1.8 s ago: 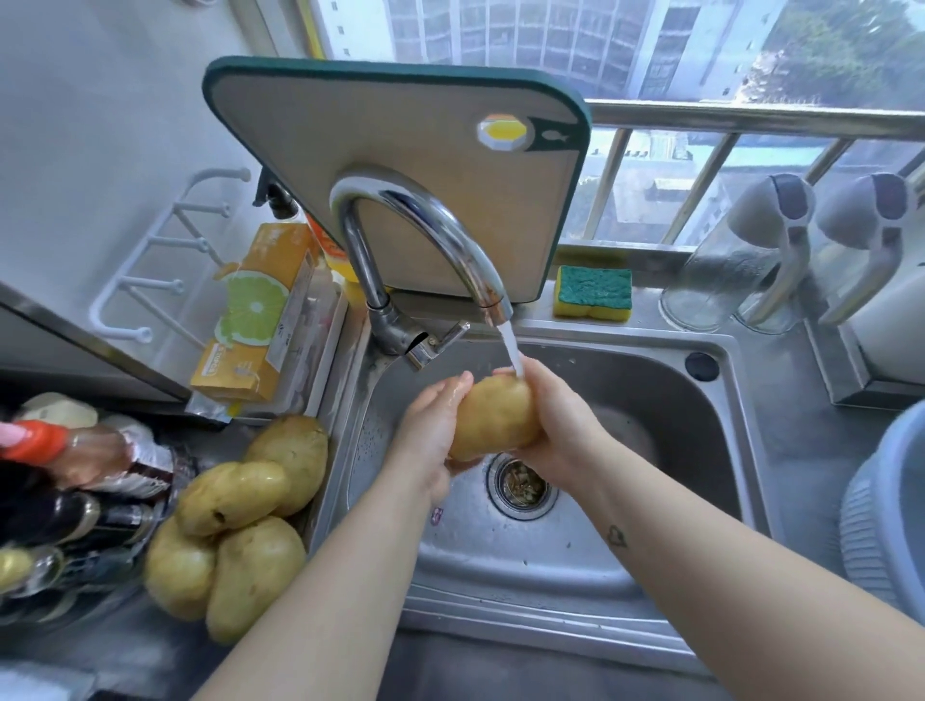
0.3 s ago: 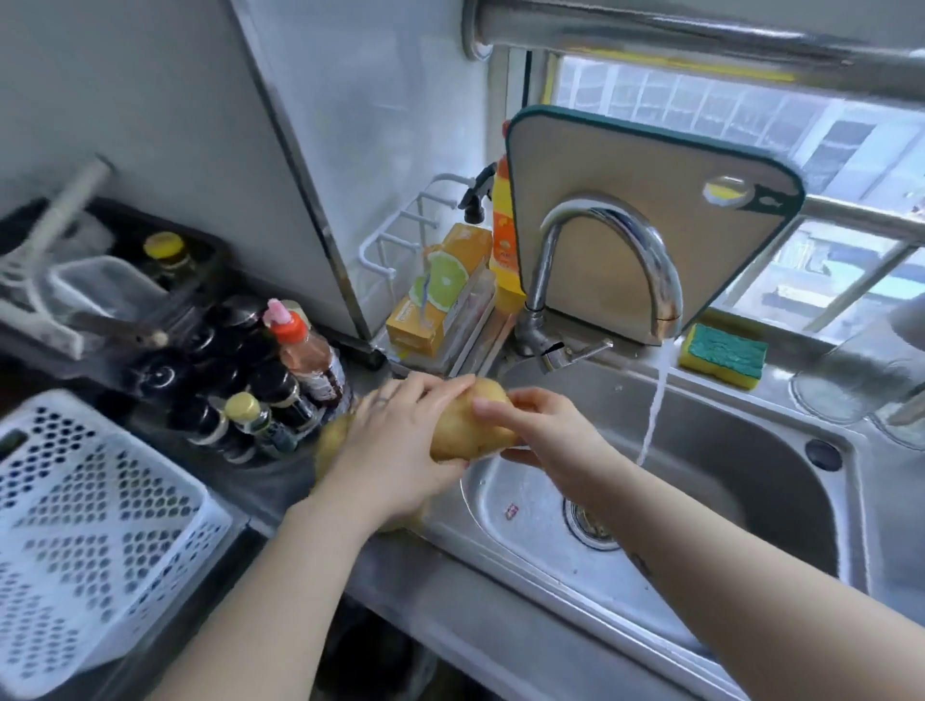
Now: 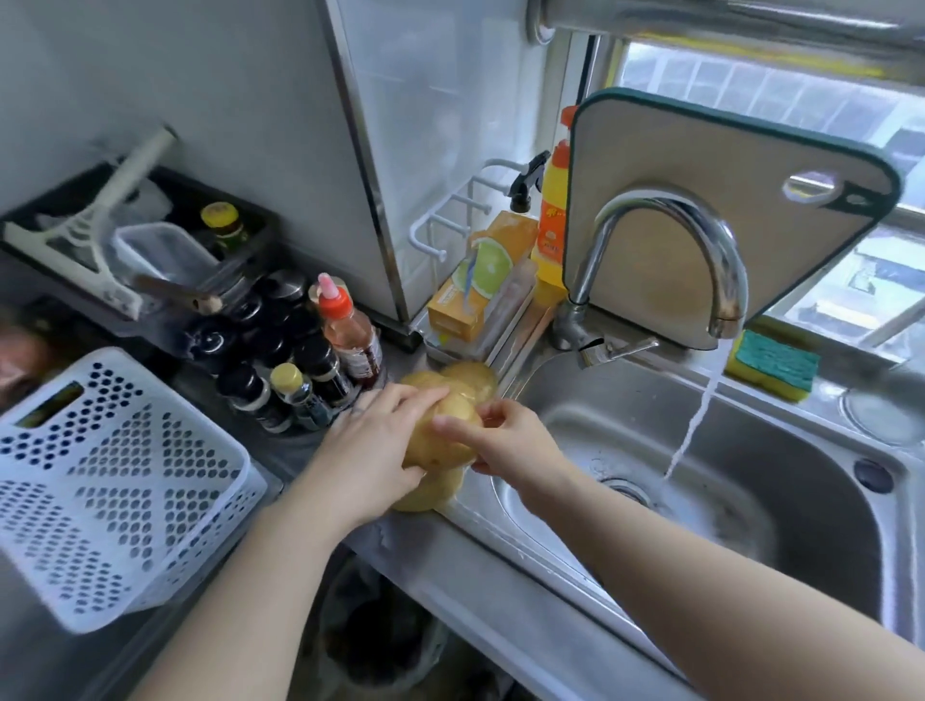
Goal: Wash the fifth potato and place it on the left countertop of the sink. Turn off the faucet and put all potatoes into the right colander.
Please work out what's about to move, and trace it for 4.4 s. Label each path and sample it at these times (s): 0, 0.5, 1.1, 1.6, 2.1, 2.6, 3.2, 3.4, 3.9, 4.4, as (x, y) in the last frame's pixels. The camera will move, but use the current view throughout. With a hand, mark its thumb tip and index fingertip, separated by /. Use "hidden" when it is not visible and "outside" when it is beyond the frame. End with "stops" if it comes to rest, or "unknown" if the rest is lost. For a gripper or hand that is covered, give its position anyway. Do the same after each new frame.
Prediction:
slender potato with a dark spot: (429, 384) (429, 384) (429, 384) (429, 384) (429, 384) (429, 384) (429, 384) (429, 384) (429, 384) (451, 405)
chrome faucet lever: (622, 350) (622, 350) (622, 350) (622, 350) (622, 350) (650, 353) (621, 341) stops
left hand: (425, 456)/(449, 373) (419, 464)/(430, 376) (438, 463)/(406, 351) (575, 387)/(570, 408) (686, 364)/(681, 386) (654, 329)/(649, 357) (593, 542)/(613, 514) (585, 501)/(600, 507) (518, 404)/(530, 359) (459, 463)/(424, 353)
right hand: (429, 420)/(463, 420) (416, 428)/(444, 414) (412, 430)/(438, 392) (630, 374)/(614, 404) (741, 364)/(726, 402) (731, 390)/(718, 391) (664, 556)/(644, 513) (672, 526)/(664, 521) (536, 441)/(518, 411) (455, 428)/(416, 355)

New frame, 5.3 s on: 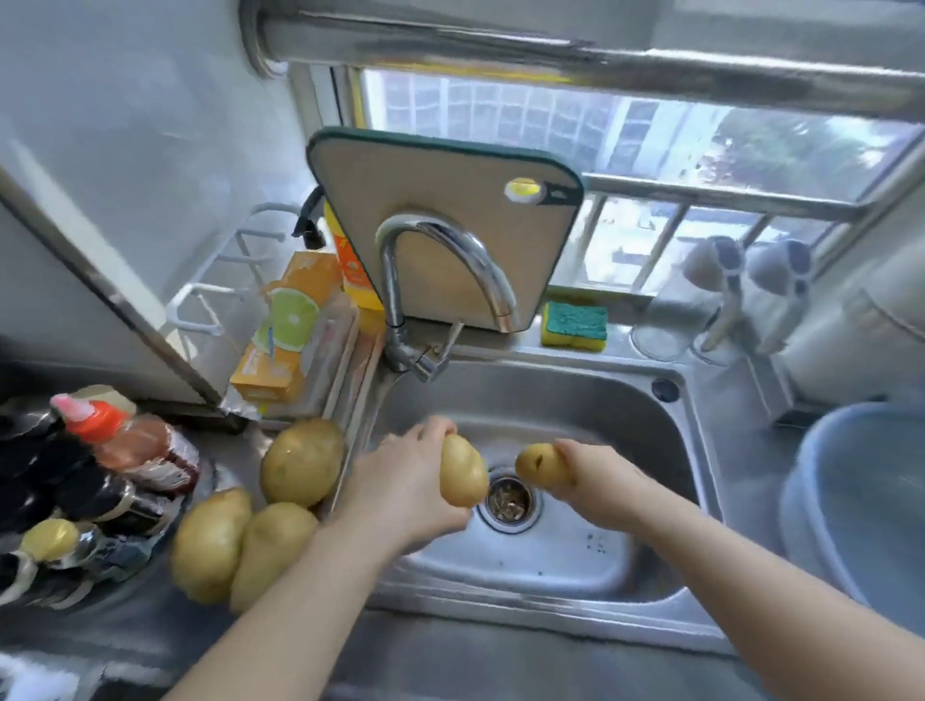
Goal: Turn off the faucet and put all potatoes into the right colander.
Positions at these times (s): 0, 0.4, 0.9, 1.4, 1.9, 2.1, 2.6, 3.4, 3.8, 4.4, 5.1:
smooth oval yellow potato: (457, 470) (787, 435) outside outside outside outside hidden hidden hidden hidden hidden
slender potato with a dark spot: (545, 465) (857, 473) outside outside outside outside hidden hidden hidden hidden hidden
round brownish potato: (302, 463) (302, 463) (302, 463) (302, 463) (302, 463) (302, 463) (302, 463) (298, 471) (339, 479) (400, 440) outside
plump golden potato: (211, 543) (211, 543) (211, 543) (211, 543) (211, 543) (211, 543) (211, 543) (214, 520) (210, 522) (255, 465) outside
large oblong yellow potato: (272, 552) (272, 552) (272, 552) (272, 552) (272, 552) (272, 552) (272, 552) (286, 544) (278, 553) (321, 508) outside
left hand: (477, 505)/(455, 425) (820, 485)/(772, 398) outside/(891, 459) outside/(914, 450) outside (732, 443)/(726, 412) (343, 548)/(300, 469) (323, 582)/(258, 505) (315, 592)/(253, 513) (360, 559)/(300, 463) outside/(923, 452)
right hand: (542, 482)/(549, 468) (837, 497)/(838, 441) outside outside outside (742, 437)/(732, 415) (370, 521)/(329, 473) (322, 473)/(259, 455) (301, 503)/(315, 444) (381, 397)/(360, 424) outside

